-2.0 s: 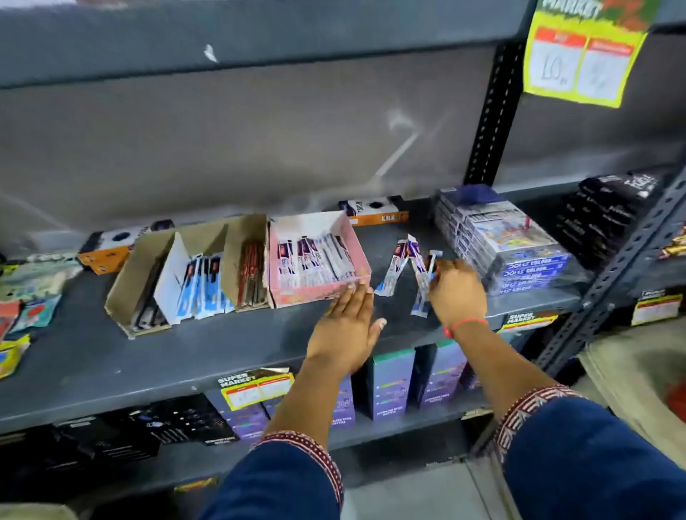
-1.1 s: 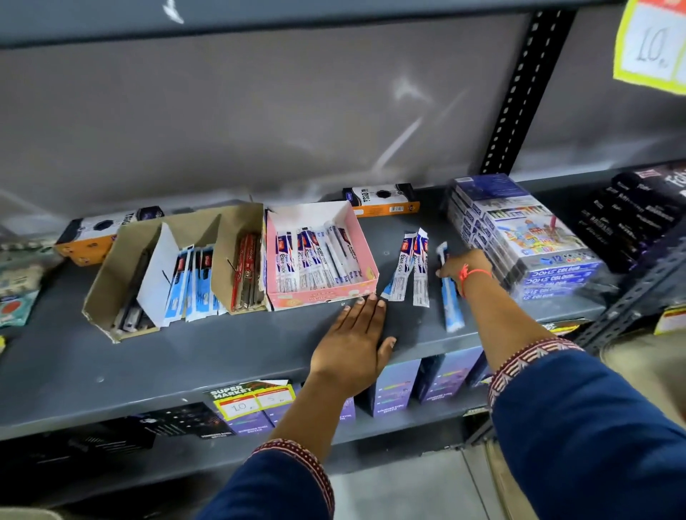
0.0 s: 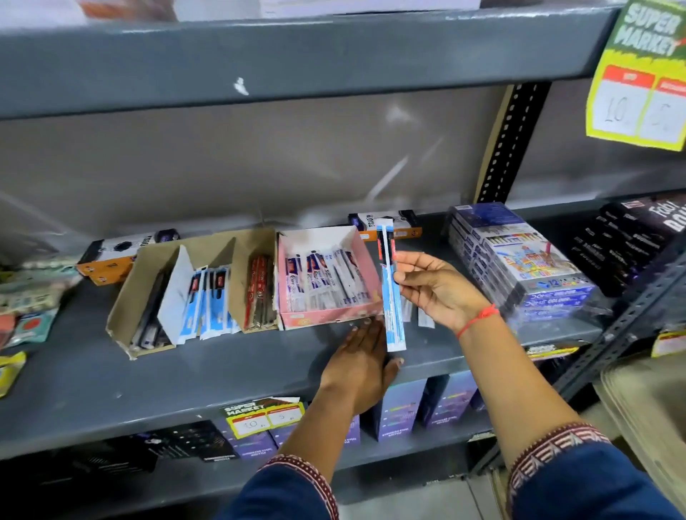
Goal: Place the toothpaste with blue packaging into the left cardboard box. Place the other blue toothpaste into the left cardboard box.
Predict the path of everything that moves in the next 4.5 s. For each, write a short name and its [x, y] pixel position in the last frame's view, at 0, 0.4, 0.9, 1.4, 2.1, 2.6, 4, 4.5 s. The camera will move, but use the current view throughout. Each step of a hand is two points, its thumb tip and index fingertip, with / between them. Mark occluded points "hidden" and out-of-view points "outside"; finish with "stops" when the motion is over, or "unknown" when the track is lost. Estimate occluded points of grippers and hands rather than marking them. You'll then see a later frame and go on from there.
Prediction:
blue toothpaste packet: [390, 285] [224, 274] [183, 293] [198, 301] [209, 301] stops
blue toothpaste packet: [400, 306] [400, 306] [400, 306] [400, 306] [400, 306] [400, 306] [393, 262] [343, 273]
left hand: [396, 352]/[383, 319] [283, 386]/[270, 356] [227, 378]/[225, 358] [229, 379]/[227, 360] [242, 373]/[227, 360] [360, 354]/[341, 323] [363, 353]/[350, 319] [298, 354]/[279, 323]
right hand: [393, 281]/[390, 258] [235, 263]/[236, 240] [198, 262]/[191, 272] [212, 277]/[213, 266] [397, 254]/[404, 247] [440, 290]/[439, 287] [386, 280]/[386, 280] [344, 304]/[334, 304]

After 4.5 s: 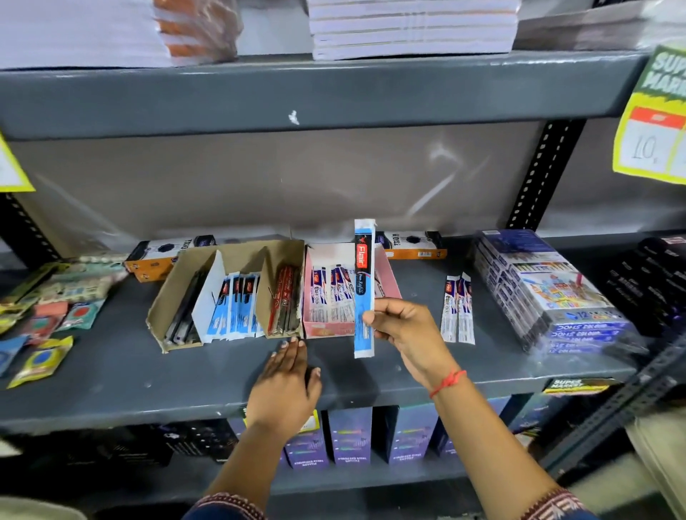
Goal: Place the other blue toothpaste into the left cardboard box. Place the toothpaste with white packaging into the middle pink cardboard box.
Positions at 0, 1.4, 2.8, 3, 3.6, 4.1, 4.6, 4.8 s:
blue toothpaste packet: [364, 287] [246, 301] hidden hidden hidden hidden hidden hidden
white toothpaste packet: [465, 308] [465, 308] [465, 308] [463, 300] [469, 296] [402, 275] [363, 276] [350, 265]
left hand: [315, 363]/[299, 331] [187, 370]/[160, 351] [369, 373]/[342, 334] [374, 372]/[353, 331] [375, 374]/[353, 332] [375, 372]/[351, 330] [376, 374]/[352, 331] [374, 376]/[350, 345]
right hand: [363, 317]/[353, 316] [242, 296]/[245, 291] [461, 311]/[469, 305] [469, 314]/[474, 309] [467, 312]/[475, 307] [393, 301]/[397, 293] [358, 300]/[363, 296] [351, 281]/[351, 270]

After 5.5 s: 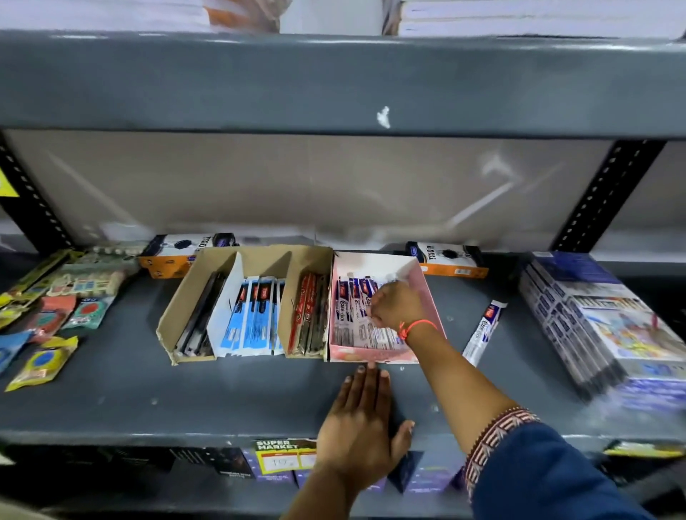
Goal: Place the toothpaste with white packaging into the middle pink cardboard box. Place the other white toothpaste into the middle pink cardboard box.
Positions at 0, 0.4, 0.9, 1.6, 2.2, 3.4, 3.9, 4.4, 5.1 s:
white toothpaste packet: [483, 332] [480, 336] [486, 328] [476, 299] [409, 295] [402, 311] [399, 310] stops
left hand: [404, 423]/[374, 396] [407, 417]/[380, 371] [430, 418]/[427, 366] [414, 397]/[406, 361] [414, 420]/[402, 362] [417, 424]/[405, 362] [417, 423]/[408, 363] [420, 448]/[407, 397] [421, 446]/[405, 396]
right hand: [375, 305]/[371, 308] [481, 322]/[498, 317] [490, 349]/[498, 340] [464, 336]/[458, 333] [405, 321]/[409, 313] [426, 323]/[414, 318] [412, 319]/[408, 314] [412, 316]/[411, 301] [410, 313]/[403, 309]

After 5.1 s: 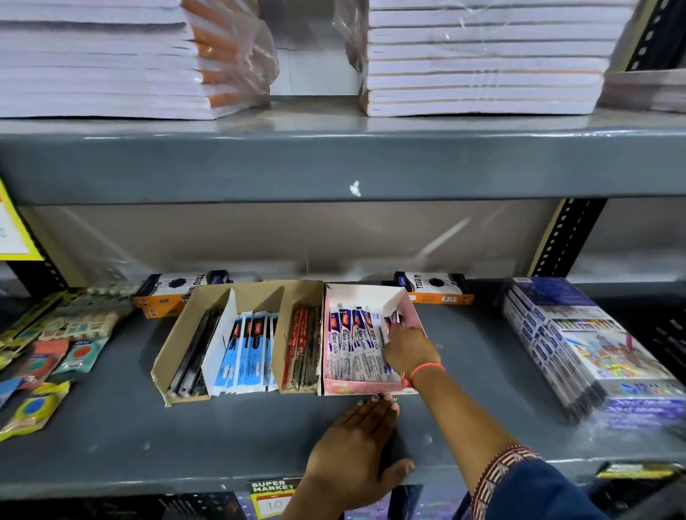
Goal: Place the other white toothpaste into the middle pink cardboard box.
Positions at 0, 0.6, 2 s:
left hand: [417, 480]/[400, 428] [414, 486]/[397, 431] [412, 457]/[400, 394]
right hand: [401, 344]/[394, 340] [407, 339]/[398, 324] [401, 349]/[392, 346]

